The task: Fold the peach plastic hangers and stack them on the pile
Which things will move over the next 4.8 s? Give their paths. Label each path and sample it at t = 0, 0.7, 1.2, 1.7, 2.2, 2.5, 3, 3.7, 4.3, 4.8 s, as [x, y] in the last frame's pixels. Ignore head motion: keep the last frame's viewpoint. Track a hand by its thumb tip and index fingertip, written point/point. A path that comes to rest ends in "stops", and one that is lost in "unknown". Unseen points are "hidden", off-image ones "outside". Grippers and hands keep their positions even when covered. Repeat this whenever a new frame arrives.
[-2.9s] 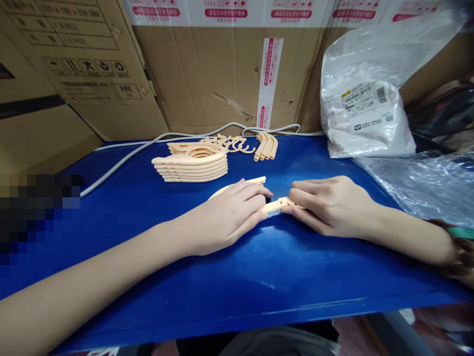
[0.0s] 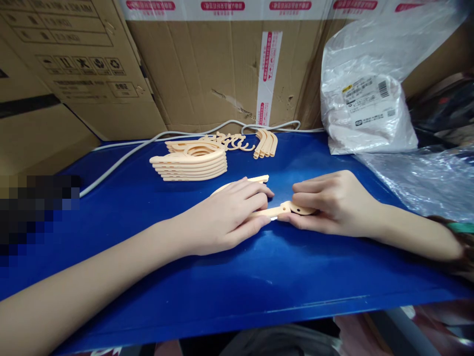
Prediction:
peach folding hanger: [271, 210] [260, 217] [258, 229] [256, 235] [256, 235] [258, 234] [258, 240] [253, 219] [254, 210] [256, 212]
left hand: [270, 219]/[266, 224] [251, 207]/[257, 192] [245, 204]/[249, 183] [253, 210]/[252, 177] [256, 210]/[251, 179] [256, 208]/[252, 184] [255, 201]/[252, 188] [248, 187]/[255, 184] [242, 192]/[258, 191] [245, 195]/[260, 192]
right hand: [285, 216]/[311, 217] [287, 220]/[316, 224] [295, 231]/[335, 231] [292, 270]/[317, 238] [288, 257]/[292, 228] [295, 191]/[298, 190] [288, 272]/[275, 244] [294, 228]/[270, 233] [293, 207]/[273, 211] [289, 206]/[272, 208]

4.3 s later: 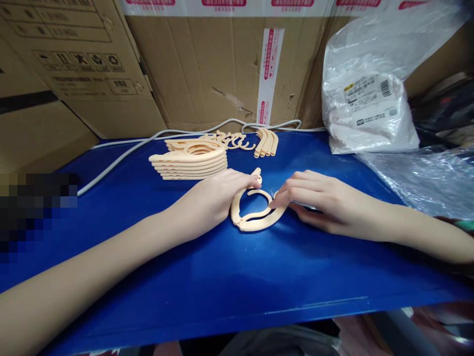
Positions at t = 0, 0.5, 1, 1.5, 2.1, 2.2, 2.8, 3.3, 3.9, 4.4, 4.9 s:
peach folding hanger: [256, 210] [258, 211] [259, 211] [263, 210] [267, 207] [267, 208] [266, 205] [218, 137] [190, 144] stops
left hand: [243, 191]/[259, 190] [246, 194]/[262, 191] [247, 195]/[264, 189] [247, 196]/[264, 183] [263, 225]/[268, 179] [266, 230]/[267, 178] [267, 232]/[268, 174] [221, 161]/[216, 93] [187, 152]/[190, 114] stops
right hand: [296, 206]/[275, 211] [292, 205]/[274, 207] [291, 205]/[275, 205] [291, 193]/[281, 190] [287, 247]/[262, 198] [285, 243]/[257, 196] [283, 231]/[266, 178] [292, 214]/[272, 170] [294, 223]/[270, 181] stops

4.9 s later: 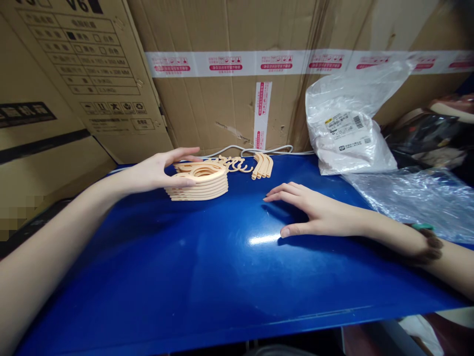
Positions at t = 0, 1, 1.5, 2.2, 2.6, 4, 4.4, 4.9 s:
left hand: [198, 180]/[201, 149] [181, 168]/[181, 164] [180, 166]/[182, 162] [185, 167]/[183, 163] [184, 168]/[182, 163] [182, 163]/[182, 163] stops

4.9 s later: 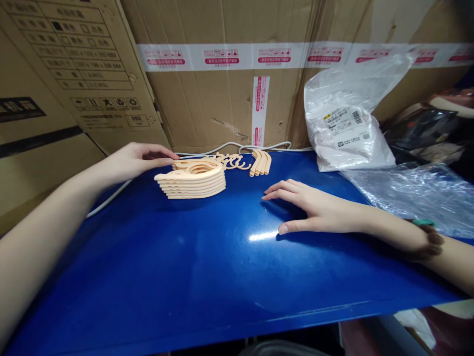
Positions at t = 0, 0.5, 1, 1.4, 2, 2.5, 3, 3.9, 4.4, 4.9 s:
peach hanger hook: hidden hidden hidden hidden hidden hidden [236, 160] [247, 168] [256, 202] [250, 210]
left hand: [176, 161]/[177, 160] [183, 164]/[184, 151] [192, 181]/[193, 159] [194, 181]/[194, 160] [246, 208]/[248, 158] [258, 237]/[255, 204] [254, 233]/[252, 202] [253, 233]/[250, 202] [254, 232]/[253, 189] [253, 233]/[255, 203]
right hand: [280, 237]/[262, 203] [281, 236]/[262, 203] [281, 237]/[262, 203] [281, 236]/[262, 203] [279, 233]/[262, 207] [277, 234]/[262, 206] [241, 165]/[240, 162] [257, 179]/[258, 180] [270, 216]/[273, 218] [264, 217]/[265, 219]

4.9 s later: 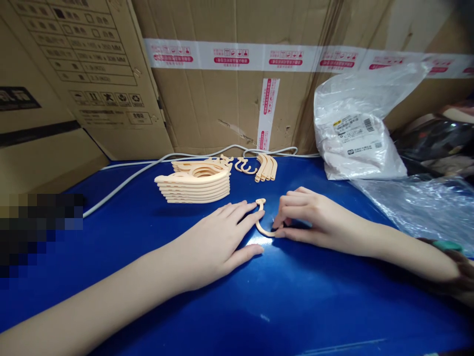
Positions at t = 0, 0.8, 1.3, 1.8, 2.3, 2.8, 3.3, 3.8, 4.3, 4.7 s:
peach hanger hook: [262, 223] [264, 226] [264, 226] [264, 226] [264, 226] [264, 226] [264, 226] [264, 226] [266, 228] [268, 191]
peach hanger arm piece: hidden [271, 168] [275, 202] [259, 247] [235, 257] [219, 247] [239, 219] [240, 219] [238, 213] [239, 213]
peach hanger arm piece: hidden [275, 166] [279, 199] [265, 238] [273, 192] [277, 195] [276, 196] [265, 197] [259, 197] [259, 197]
left hand: [264, 249]/[265, 214] [264, 250]/[264, 213] [270, 243]/[265, 214] [256, 205]/[251, 226] [253, 208]/[257, 223] [253, 216]/[249, 240] [247, 216]/[232, 238] [250, 224]/[241, 230] [246, 218]/[240, 221] [246, 217]/[239, 225]
right hand: [278, 232]/[277, 233] [260, 160]/[269, 168] [271, 200]/[263, 187] [258, 237]/[248, 203] [276, 199]/[269, 193] [276, 197]/[280, 197] [274, 200]/[278, 199] [269, 202]/[263, 197] [267, 211]/[266, 212] [256, 209]/[261, 211]

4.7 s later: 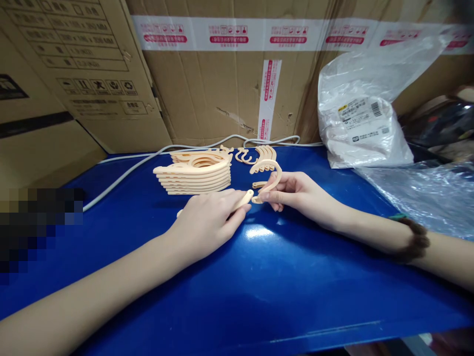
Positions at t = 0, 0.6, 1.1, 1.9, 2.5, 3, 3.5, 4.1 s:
peach hanger arm piece: [241, 202] [246, 204] [249, 206] [250, 204] [251, 201] [226, 199] stops
left hand: [248, 206]/[241, 214] [254, 209]/[243, 219] [256, 211]/[246, 221] [257, 209]/[248, 219] [254, 208]/[247, 214] [255, 210]/[256, 206] [257, 210]/[251, 207] [257, 212]/[253, 211]
right hand: [259, 197]/[264, 199] [267, 183]/[270, 192] [269, 182]/[269, 189] [267, 186]/[267, 185] [267, 184]/[263, 174] [266, 187]/[262, 173] [266, 188]/[265, 168] [268, 189]/[262, 164]

